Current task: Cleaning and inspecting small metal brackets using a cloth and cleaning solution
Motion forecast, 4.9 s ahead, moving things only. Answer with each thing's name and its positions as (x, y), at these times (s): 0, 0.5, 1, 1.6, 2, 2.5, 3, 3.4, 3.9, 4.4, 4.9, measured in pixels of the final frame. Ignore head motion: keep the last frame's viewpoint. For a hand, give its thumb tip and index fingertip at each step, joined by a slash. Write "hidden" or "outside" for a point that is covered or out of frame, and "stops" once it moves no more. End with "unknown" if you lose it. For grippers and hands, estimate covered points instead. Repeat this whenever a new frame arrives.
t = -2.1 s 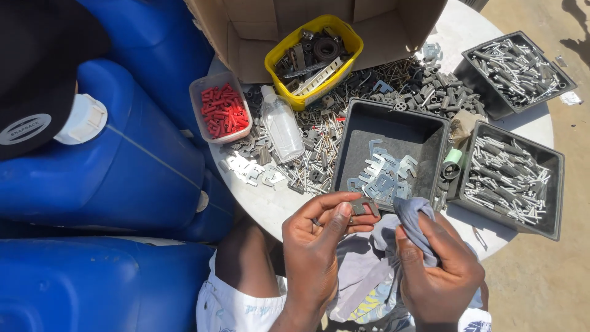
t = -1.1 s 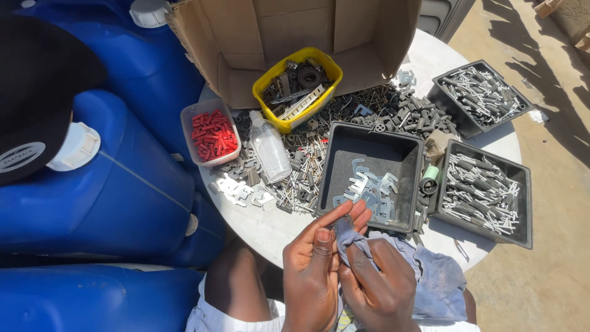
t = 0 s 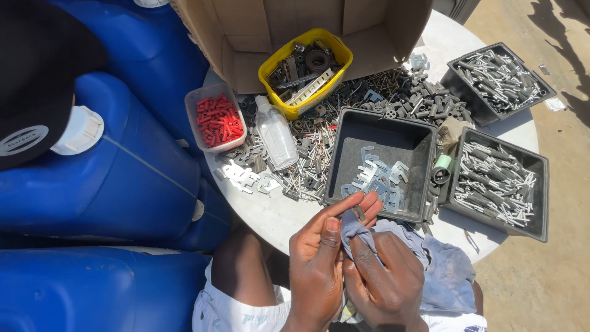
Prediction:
blue-grey cloth: (358, 234) (366, 232) (369, 231) (368, 237) (377, 234) (354, 244) (365, 254) (360, 242) (373, 234) (377, 244) (458, 244)
flat notched metal bracket: (358, 213) (346, 218) (348, 221) (347, 223) (354, 224) (363, 222) (357, 222) (354, 219) (350, 226) (350, 218) (351, 192)
left hand: (335, 220)/(361, 197) (334, 218)/(361, 199) (336, 221)/(362, 202) (336, 223)/(360, 205) (344, 229)/(365, 205) (325, 221)/(367, 193) (334, 216)/(358, 193) (330, 218)/(356, 194) (333, 222)/(357, 198) (328, 217)/(354, 202) (343, 200)/(348, 198)
right hand: (356, 246)/(349, 237) (365, 248)/(360, 240) (366, 246)/(362, 233) (364, 253)/(357, 239) (372, 250)/(369, 242) (350, 258)/(343, 252) (359, 283)/(360, 266) (354, 263)/(353, 248) (373, 249)/(366, 242) (371, 271)/(376, 255) (453, 262)/(455, 239)

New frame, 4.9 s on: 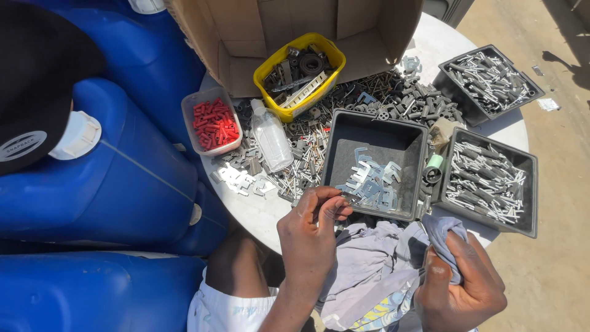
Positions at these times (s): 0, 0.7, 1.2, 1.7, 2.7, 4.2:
blue-grey cloth: (444, 238) (456, 235) (415, 230) (432, 231) (429, 233) (368, 225)
left hand: (333, 198)/(337, 196) (249, 183)/(244, 180) (264, 187)/(251, 181) (265, 186)/(261, 172) (269, 178)/(259, 173) (363, 214)/(375, 189)
right hand: (439, 256)/(442, 233) (455, 255)/(457, 230) (411, 242)/(403, 234) (430, 248)/(424, 229) (429, 245)/(423, 226) (370, 237)/(361, 226)

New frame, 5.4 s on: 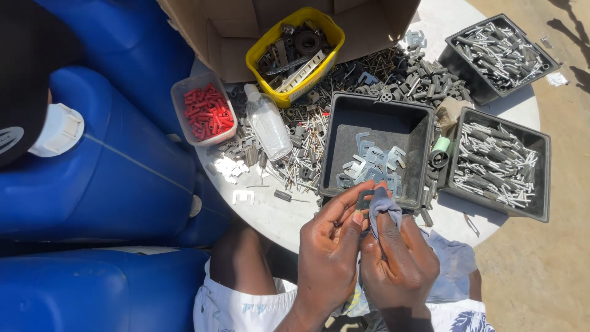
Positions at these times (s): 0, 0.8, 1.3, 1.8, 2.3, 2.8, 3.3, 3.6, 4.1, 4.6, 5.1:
blue-grey cloth: (384, 208) (360, 220) (358, 219) (344, 233) (372, 235) (408, 221) (371, 213) (363, 222) (369, 214) stops
flat notched metal bracket: (365, 198) (356, 192) (358, 191) (337, 194) (324, 196) (374, 216) (362, 201) (360, 200) (353, 216) (349, 206) (348, 205)
left hand: (363, 214)/(374, 184) (341, 220)/(359, 180) (340, 217)/(358, 180) (329, 198)/(340, 187) (319, 199)/(326, 182) (366, 214)/(382, 207) (349, 210)/(365, 189) (342, 210)/(361, 193) (345, 213)/(362, 195) (337, 212)/(353, 195) (334, 211)/(349, 194)
right hand: (375, 226)/(375, 216) (353, 245)/(353, 227) (358, 232)/(350, 224) (350, 249)/(342, 242) (369, 252)/(366, 246) (389, 219)/(393, 211) (370, 228)/(366, 222) (362, 238)/(359, 232) (370, 227)/(367, 224) (370, 225)/(365, 223) (368, 227)/(363, 228)

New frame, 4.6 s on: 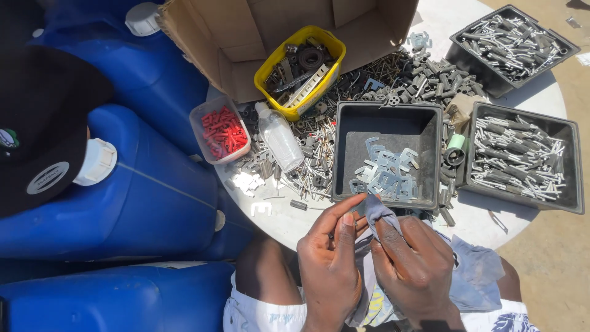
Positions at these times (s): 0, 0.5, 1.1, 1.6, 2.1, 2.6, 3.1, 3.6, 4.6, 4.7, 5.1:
blue-grey cloth: (380, 216) (378, 217) (363, 221) (350, 236) (361, 247) (365, 227) (388, 217) (440, 221) (471, 207) stops
flat notched metal bracket: (360, 208) (358, 208) (367, 199) (352, 207) (347, 205) (359, 209) (358, 215) (356, 195) hidden hidden hidden
flat notched metal bracket: (261, 207) (261, 207) (261, 207) (261, 207) (261, 207) (261, 207) (261, 207) (261, 207) (257, 210) (259, 208) (264, 192)
left hand: (347, 215)/(364, 197) (344, 214)/(360, 197) (341, 214)/(362, 190) (333, 206)/(350, 188) (329, 204)/(343, 191) (344, 212)/(356, 196) (340, 214)/(351, 208) (340, 195)/(343, 190) (257, 211)/(252, 206) (258, 211)/(253, 205) (261, 191)/(269, 187)
right hand: (383, 226)/(377, 224) (381, 228)/(376, 229) (365, 236)/(358, 231) (357, 246)/(349, 241) (361, 257)/(357, 254) (368, 240)/(360, 234) (394, 233)/(384, 220) (432, 231)/(443, 211) (456, 219)/(465, 192) (454, 217)/(474, 195) (455, 220)/(469, 204)

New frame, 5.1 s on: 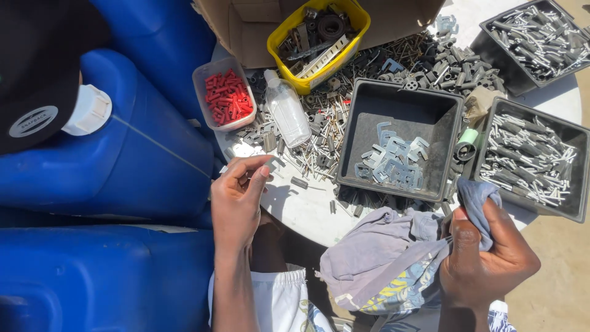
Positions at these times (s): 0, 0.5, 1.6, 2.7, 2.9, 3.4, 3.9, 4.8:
blue-grey cloth: (477, 205) (401, 188) (375, 193) (381, 191) (391, 194) (365, 200) (364, 208) (367, 207)
flat notched metal bracket: (270, 164) (406, 159) (381, 166) (372, 181) (374, 178) (369, 169) (343, 174) (359, 176)
left hand: (266, 164)/(274, 160) (388, 179)/(401, 152) (366, 189)/(374, 159) (366, 195)/(373, 168) (364, 195)/(368, 169) (351, 200)/(363, 160) (338, 181)/(337, 170) (348, 185)/(356, 172)
right hand: (462, 214)/(477, 200) (396, 203)/(395, 197) (381, 213)/(369, 204) (386, 213)/(374, 205) (392, 213)/(383, 204) (372, 217)/(361, 208) (372, 221)/(359, 214) (373, 224)/(359, 209)

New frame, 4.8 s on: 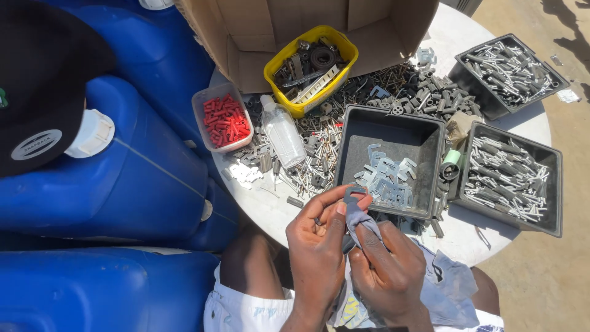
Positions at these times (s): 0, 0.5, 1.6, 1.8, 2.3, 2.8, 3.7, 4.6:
blue-grey cloth: (361, 224) (384, 219) (361, 223) (362, 222) (369, 222) (369, 219) (403, 237) (467, 217)
flat notched metal bracket: (354, 195) (362, 215) (367, 206) (364, 206) (354, 210) (371, 199) (354, 200) hidden
left hand: (343, 203)/(351, 191) (368, 218)/(368, 209) (343, 208)/(361, 199) (343, 209)/(357, 199) (338, 210)/(351, 202) (351, 211)/(364, 200) (343, 197)/(348, 195) (258, 182)/(234, 166)
right hand: (368, 241)/(354, 226) (374, 226)/(375, 230) (362, 236)/(359, 239) (364, 239)/(359, 235) (370, 236)/(365, 233) (370, 231)/(364, 230) (400, 258)/(403, 243) (450, 223)/(466, 207)

